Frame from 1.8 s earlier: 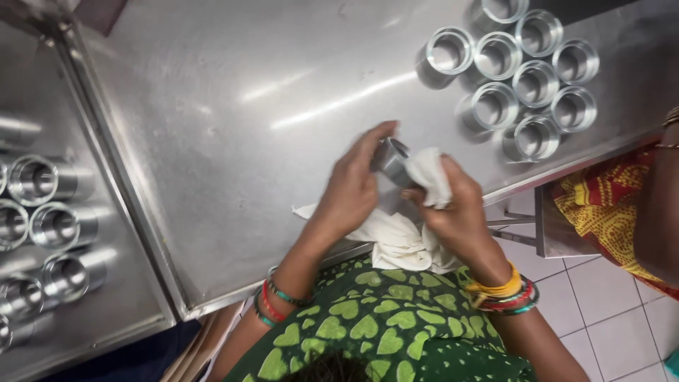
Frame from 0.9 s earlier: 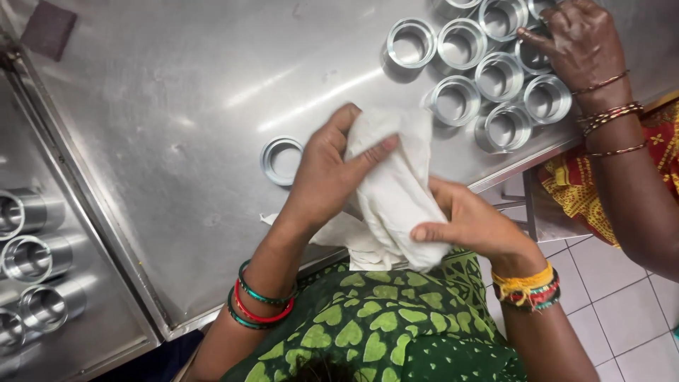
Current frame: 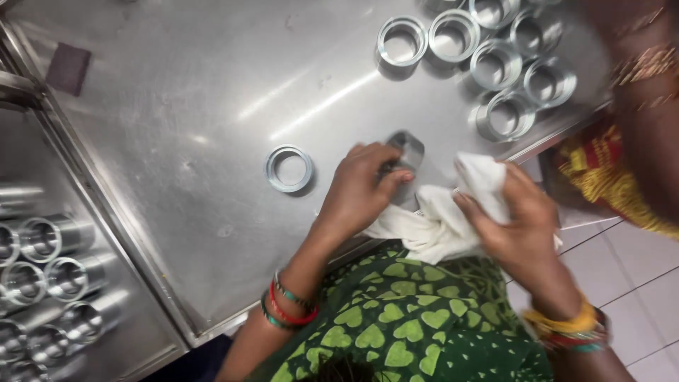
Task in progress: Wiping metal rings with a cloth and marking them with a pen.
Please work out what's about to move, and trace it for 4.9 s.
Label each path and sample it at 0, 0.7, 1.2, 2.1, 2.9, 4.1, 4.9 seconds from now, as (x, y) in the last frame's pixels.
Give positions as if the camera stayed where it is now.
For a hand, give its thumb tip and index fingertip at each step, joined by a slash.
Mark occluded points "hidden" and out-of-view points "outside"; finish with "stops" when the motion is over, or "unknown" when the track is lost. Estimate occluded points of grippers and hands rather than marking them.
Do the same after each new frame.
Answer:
short steel ring: (403, 154) (413, 192) (397, 171) (374, 168) (281, 107) stops
short steel ring: (402, 41) (402, 41) (402, 41) (402, 41) (423, 177) (368, 178) (320, 168)
white cloth: (451, 215) (420, 235) (416, 221) (388, 227) (429, 229) (389, 227) (386, 229)
left hand: (411, 179)/(403, 159) (416, 229)/(410, 213) (372, 190)/(377, 131) (352, 136)/(374, 84) (416, 204)/(420, 184) (328, 172)/(333, 147) (310, 199)/(316, 179)
right hand: (456, 198)/(465, 168) (403, 192)/(394, 167) (410, 199)/(415, 162) (379, 195)/(379, 173) (417, 177)/(414, 148) (379, 208)/(377, 183) (372, 208)/(362, 190)

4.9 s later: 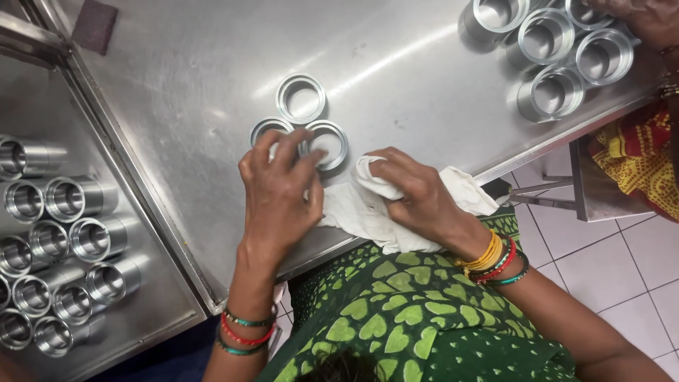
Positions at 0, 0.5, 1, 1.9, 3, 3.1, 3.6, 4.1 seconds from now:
short steel ring: (324, 145) (305, 121) (340, 119) (292, 132) stops
short steel ring: (500, 10) (500, 10) (500, 10) (500, 10) (437, 173) (430, 173) (433, 139) (423, 140)
white cloth: (387, 212) (363, 215) (344, 216) (373, 218) (470, 218) (473, 212) (474, 196) (443, 210)
left hand: (311, 177)/(318, 157) (279, 121)/(284, 132) (300, 143)/(297, 147) (285, 148)/(272, 125) (461, 195)/(457, 180) (465, 192)/(458, 179) (426, 153)/(427, 92) (409, 106)/(454, 58)
right hand: (374, 189)/(364, 170) (371, 193)/(352, 173) (347, 184)/(325, 156) (414, 229)/(387, 204) (442, 167)/(440, 136) (444, 164)/(449, 130) (457, 165)/(457, 125) (429, 163)/(419, 148)

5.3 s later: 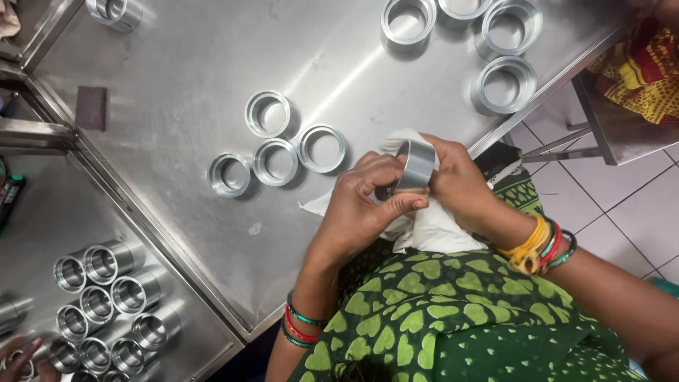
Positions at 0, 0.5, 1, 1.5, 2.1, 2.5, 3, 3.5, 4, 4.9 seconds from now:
short steel ring: (416, 168) (379, 149) (360, 177) (334, 158) (334, 158) (334, 158) (324, 183) (297, 190) (251, 202) (251, 202)
short steel ring: (408, 19) (408, 19) (420, 26) (427, 154) (409, 158) (365, 145) (364, 159) (310, 182) (353, 167) (335, 143)
white cloth: (430, 226) (424, 204) (410, 229) (441, 213) (431, 219) (418, 204) (415, 223) (445, 209) (443, 201) (424, 176)
left hand: (428, 207)/(422, 187) (370, 164)/(376, 105) (394, 82)/(419, 41) (419, 178)/(415, 168) (421, 193)/(417, 172) (367, 154)/(347, 92) (312, 178)/(303, 124) (341, 200)/(307, 162) (381, 187)/(351, 172) (329, 117)/(340, 115)
right hand: (409, 172)/(391, 148) (396, 182)/(393, 140) (384, 195)/(364, 177) (403, 157)/(408, 129) (408, 163)/(391, 141) (394, 173)/(393, 134) (399, 183)/(375, 177) (432, 157)/(424, 138) (424, 146)/(418, 126) (365, 186)/(341, 149)

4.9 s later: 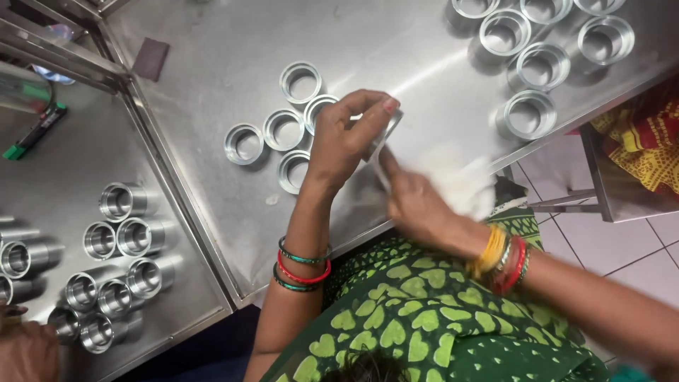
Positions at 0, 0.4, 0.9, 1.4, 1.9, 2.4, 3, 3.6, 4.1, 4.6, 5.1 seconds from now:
short steel ring: (383, 129) (379, 112) (360, 160) (314, 158) stops
short steel ring: (528, 115) (528, 115) (528, 115) (528, 115) (457, 125) (459, 149) (427, 136) (358, 139) (353, 110) (376, 114) (424, 130)
white cloth: (456, 183) (458, 179) (450, 223) (483, 234) (496, 211) (448, 220) (440, 209) (441, 186) (442, 191) (404, 241) (432, 262)
left hand: (382, 103)/(390, 105) (379, 95)/(385, 90) (381, 179)/(369, 140) (475, 149)/(505, 129) (441, 160)/(436, 143) (445, 192)/(441, 174) (423, 174)/(418, 161) (356, 110)/(377, 112) (335, 76)/(363, 77) (359, 81)/(379, 77) (401, 103)/(410, 95)
right hand: (395, 182)/(379, 141) (387, 174)/(370, 127) (498, 172)/(455, 157) (530, 217)/(489, 202) (510, 157)/(509, 133) (440, 165)/(427, 138) (429, 147)/(423, 127) (403, 150)/(384, 139) (394, 134)/(369, 118) (397, 192)/(368, 138) (418, 178)/(402, 154)

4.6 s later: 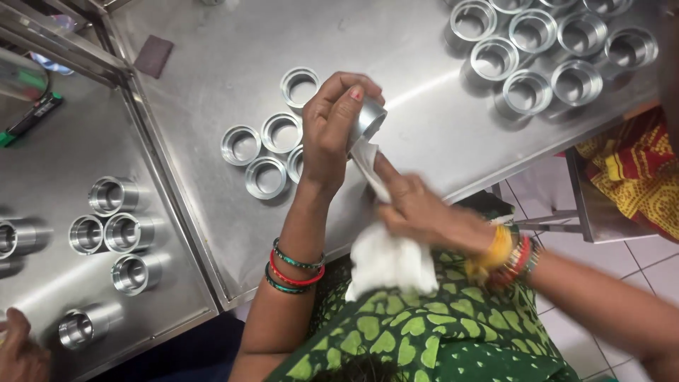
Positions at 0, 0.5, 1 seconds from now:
short steel ring: (366, 119) (407, 135) (377, 138)
white cloth: (390, 249) (416, 269) (431, 192)
left hand: (355, 92)/(374, 90) (392, 114)/(402, 108) (361, 111)/(381, 112)
right hand: (386, 201)/(361, 148) (406, 187)/(392, 163) (403, 149)/(384, 138)

